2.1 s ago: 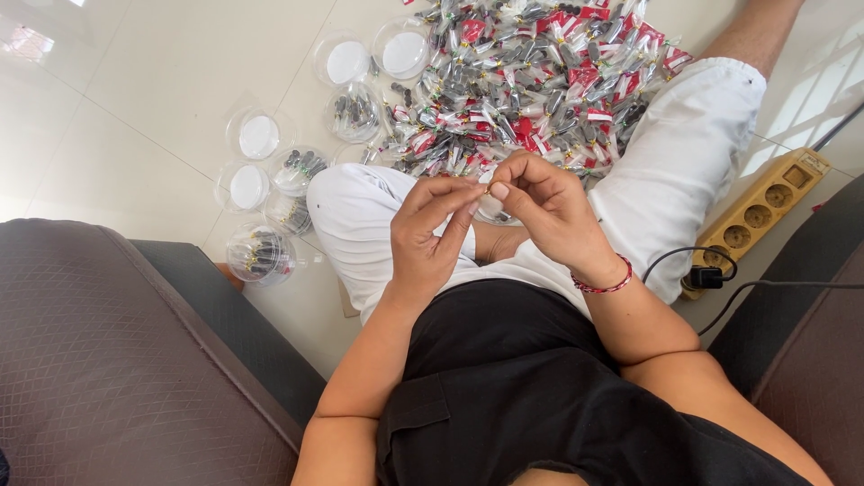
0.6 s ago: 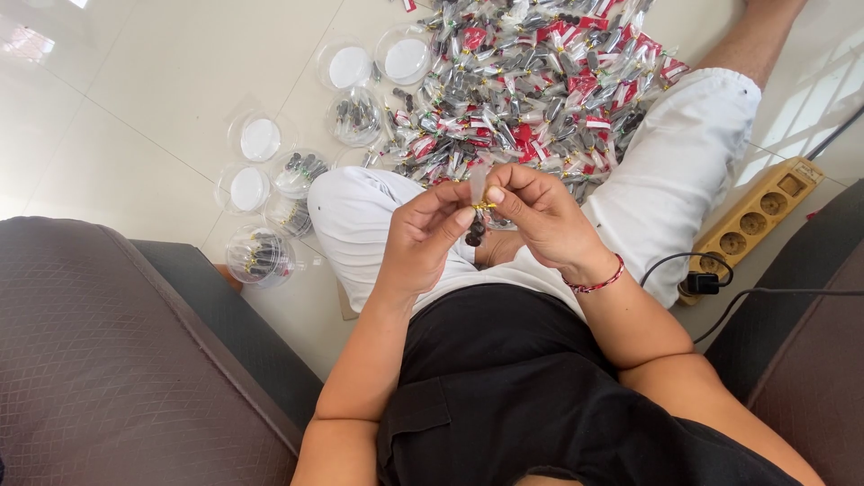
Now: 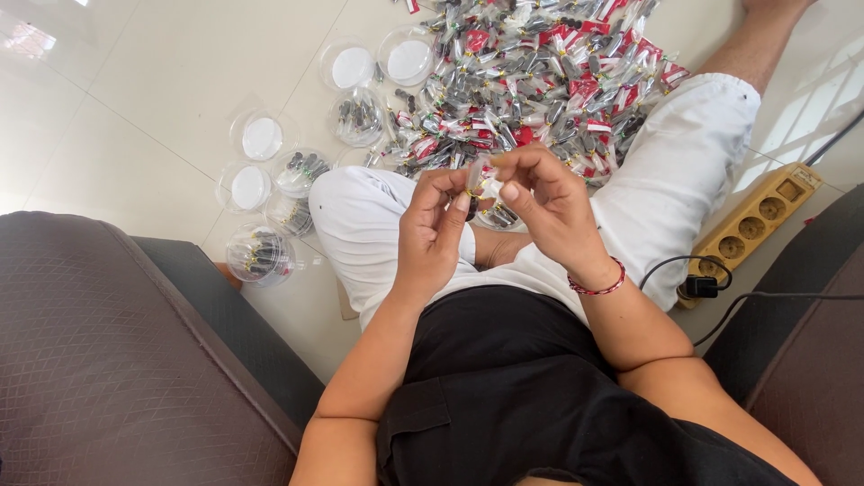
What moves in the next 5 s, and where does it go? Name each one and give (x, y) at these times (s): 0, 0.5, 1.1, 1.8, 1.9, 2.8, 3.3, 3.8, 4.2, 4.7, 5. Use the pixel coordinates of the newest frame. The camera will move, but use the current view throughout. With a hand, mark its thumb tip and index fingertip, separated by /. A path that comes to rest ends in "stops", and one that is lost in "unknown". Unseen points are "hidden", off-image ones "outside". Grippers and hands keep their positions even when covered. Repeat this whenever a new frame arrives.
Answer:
small clear packet of dark pieces: (474, 189) (472, 208) (472, 195) (448, 197) (448, 204) (402, 196) (448, 214) (464, 230) hidden hidden hidden
gold twist tie: (477, 189) (474, 211) (480, 192) (470, 192) (470, 196) (511, 172) (486, 179) (491, 186) (513, 199) (487, 192) (499, 183)
left hand: (467, 194)/(475, 177) (499, 222)/(476, 175) (462, 189)/(478, 187) (440, 171)/(465, 182) (441, 172)/(465, 184) (440, 180)/(431, 184) (481, 196)/(482, 189) (486, 203)/(491, 201) (504, 217)/(509, 219) (482, 202)/(486, 202) (491, 208)/(497, 209)
right hand: (500, 184)/(494, 169) (487, 194)/(490, 202) (495, 185)/(496, 194) (500, 183)/(503, 187) (496, 186)/(499, 190) (519, 173)/(520, 178) (509, 164)/(497, 152) (495, 181)/(493, 186) (558, 127)/(551, 136) (487, 183)/(487, 182) (503, 173)/(498, 180)

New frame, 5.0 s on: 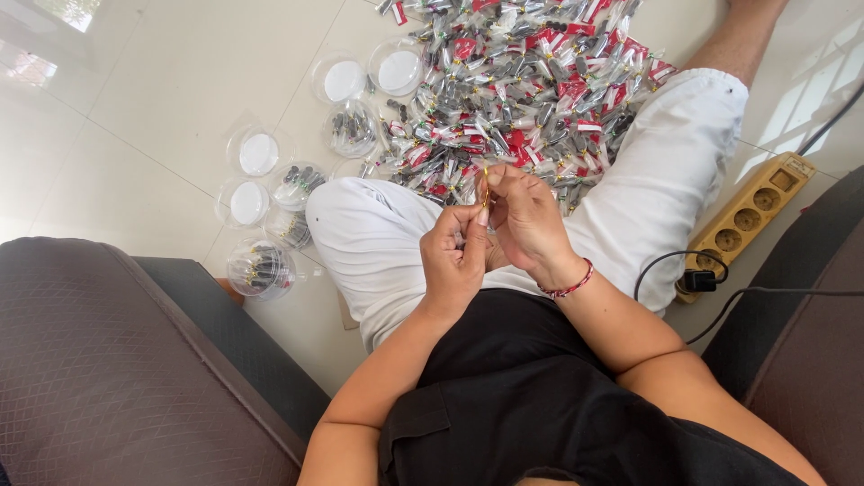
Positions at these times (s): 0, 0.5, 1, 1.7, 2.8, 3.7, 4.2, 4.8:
small clear packet of dark pieces: hidden hidden (450, 243) hidden hidden hidden hidden (471, 236)
gold twist tie: (486, 189) (498, 189) (470, 189) (477, 191) (497, 199) (468, 189) (499, 199) (507, 188)
left hand: (480, 214)/(485, 214) (482, 211)/(486, 207) (461, 197)/(474, 205) (478, 207)/(483, 199) (492, 223)/(498, 228) (472, 210)/(478, 211) (497, 225)/(501, 226) (495, 220)/(500, 220)
right hand: (490, 178)/(485, 185) (519, 150)/(511, 159) (477, 208)/(471, 213) (481, 178)/(474, 176) (501, 172)/(505, 176) (468, 192)/(468, 204) (506, 169)/(501, 177) (523, 149)/(519, 155)

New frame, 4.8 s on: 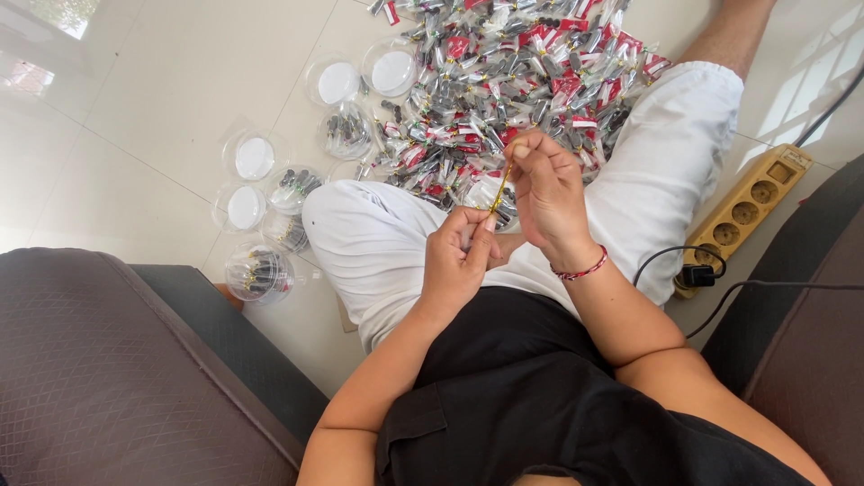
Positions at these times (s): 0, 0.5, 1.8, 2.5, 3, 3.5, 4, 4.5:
small clear packet of dark pieces: (466, 238) (438, 239) hidden hidden hidden hidden hidden hidden
gold twist tie: (501, 189) (459, 198) (486, 203) (488, 192) (508, 181) (482, 199) (490, 200) (502, 208)
left hand: (489, 221)/(495, 221) (453, 201)/(467, 202) (482, 224)/(490, 229) (487, 223)/(495, 226) (481, 217)/(484, 199) (482, 216)/(490, 214) (484, 219)/(488, 217) (492, 225)/(499, 216)
right hand: (515, 149)/(512, 155) (463, 224)/(463, 229) (485, 184)/(485, 193) (488, 177)/(481, 160) (507, 154)/(508, 144) (487, 177)/(483, 169) (526, 162)/(525, 155) (533, 155)/(531, 147)

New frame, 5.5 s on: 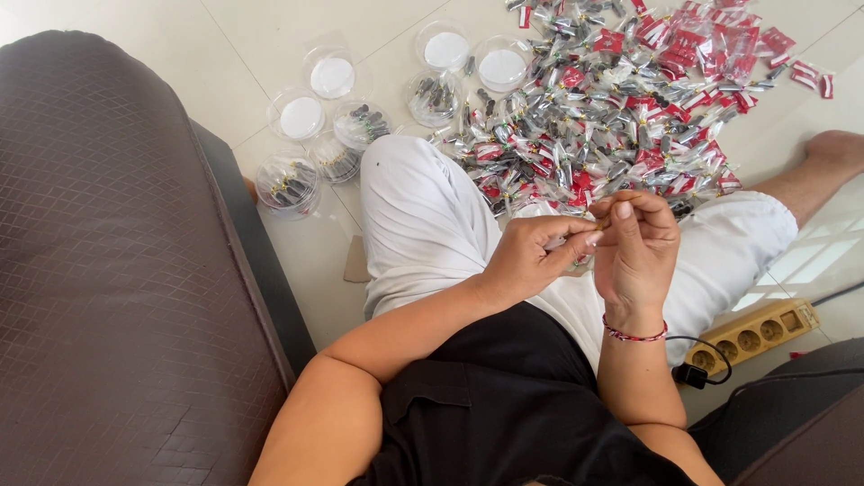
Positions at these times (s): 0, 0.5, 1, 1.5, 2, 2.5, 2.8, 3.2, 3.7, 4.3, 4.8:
small clear packet of dark pieces: hidden (543, 220) (564, 199) (575, 207) (573, 213) (570, 214) (570, 215) (575, 227) (585, 248) (586, 251) (558, 232)
gold twist tie: (601, 221) (591, 217) (582, 214) (572, 210) (573, 213) (568, 215) (570, 221) (572, 229) (584, 223) (579, 209) (585, 220)
left hand: (592, 238)/(600, 230) (565, 226)/(575, 191) (566, 213)/(561, 185) (566, 213)/(573, 194) (567, 213)/(565, 198) (560, 205)/(560, 204) (561, 204)/(558, 204) (567, 216)/(565, 216) (580, 240)/(575, 239) (577, 246)/(580, 248) (575, 233)/(575, 233)
right hand: (619, 203)/(627, 201) (693, 197)/(696, 194) (588, 213)/(589, 210) (577, 214)/(582, 213) (576, 216)/(580, 217) (575, 216)/(581, 216) (581, 218)/(580, 222) (588, 228)/(596, 231) (587, 227)/(589, 214) (588, 226)/(579, 213) (590, 220)/(594, 214)

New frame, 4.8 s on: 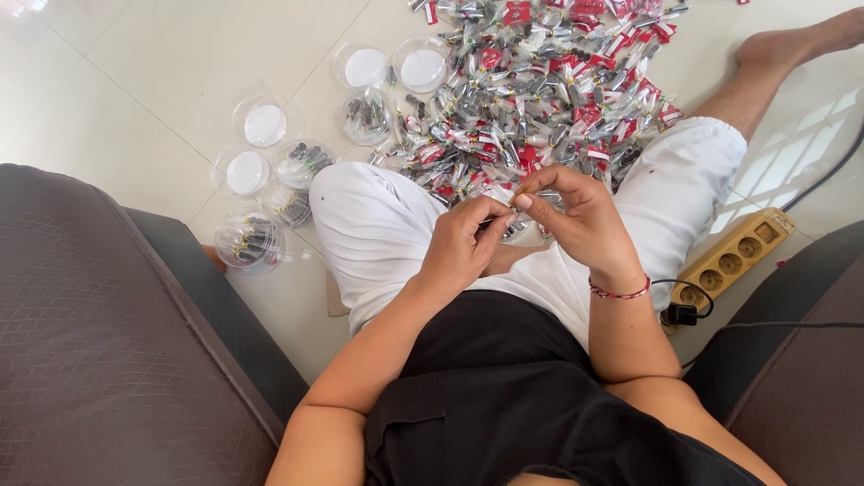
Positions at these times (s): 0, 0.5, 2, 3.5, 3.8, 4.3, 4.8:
small clear packet of dark pieces: (494, 220) (479, 215) (478, 192) (523, 216) (515, 221) (518, 228) (520, 230)
gold twist tie: (514, 203) (507, 200) (475, 204) hidden hidden hidden hidden
left hand: (510, 217)/(510, 217) (496, 203)/(496, 206) (467, 185)/(468, 189) (506, 212)/(515, 209) (519, 236)/(518, 221) (519, 239)/(511, 234) (521, 242)/(515, 236)
right hand: (518, 202)/(521, 195) (516, 202)/(516, 194) (478, 217)/(486, 193) (519, 209)/(530, 204) (524, 216)/(535, 208) (526, 223)/(530, 219) (529, 229)/(531, 225)

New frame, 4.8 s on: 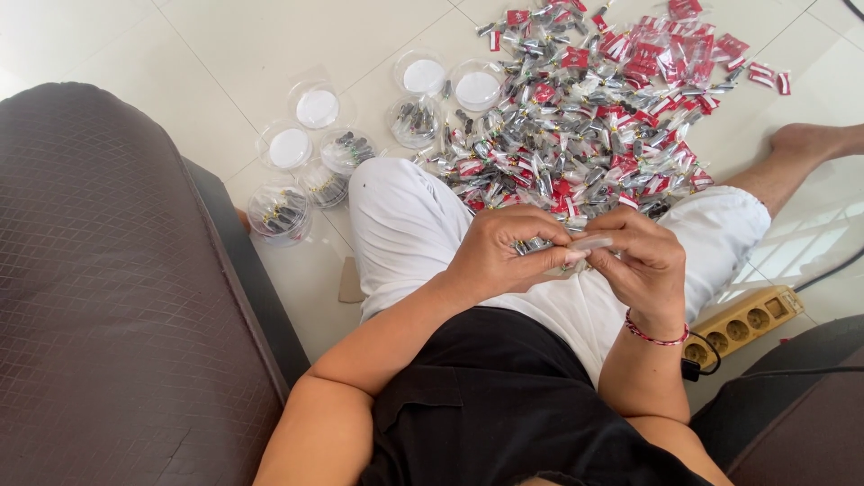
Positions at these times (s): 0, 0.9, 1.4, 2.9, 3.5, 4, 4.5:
small clear packet of dark pieces: (572, 246) (576, 226) (580, 224) (584, 267) (582, 234) (579, 234) (573, 238)
gold twist tie: hidden hidden (576, 231) (584, 266) (576, 239) stops
left hand: (575, 256)/(571, 249) (564, 233)/(574, 230) (565, 233)/(572, 228) (573, 269)/(570, 244) (575, 259)/(581, 226) (567, 247)/(571, 224) (561, 245)/(563, 229)
right hand: (577, 247)/(580, 244) (573, 231)/(581, 229) (579, 231)/(587, 232) (592, 270)/(589, 259) (577, 239)/(585, 238) stops

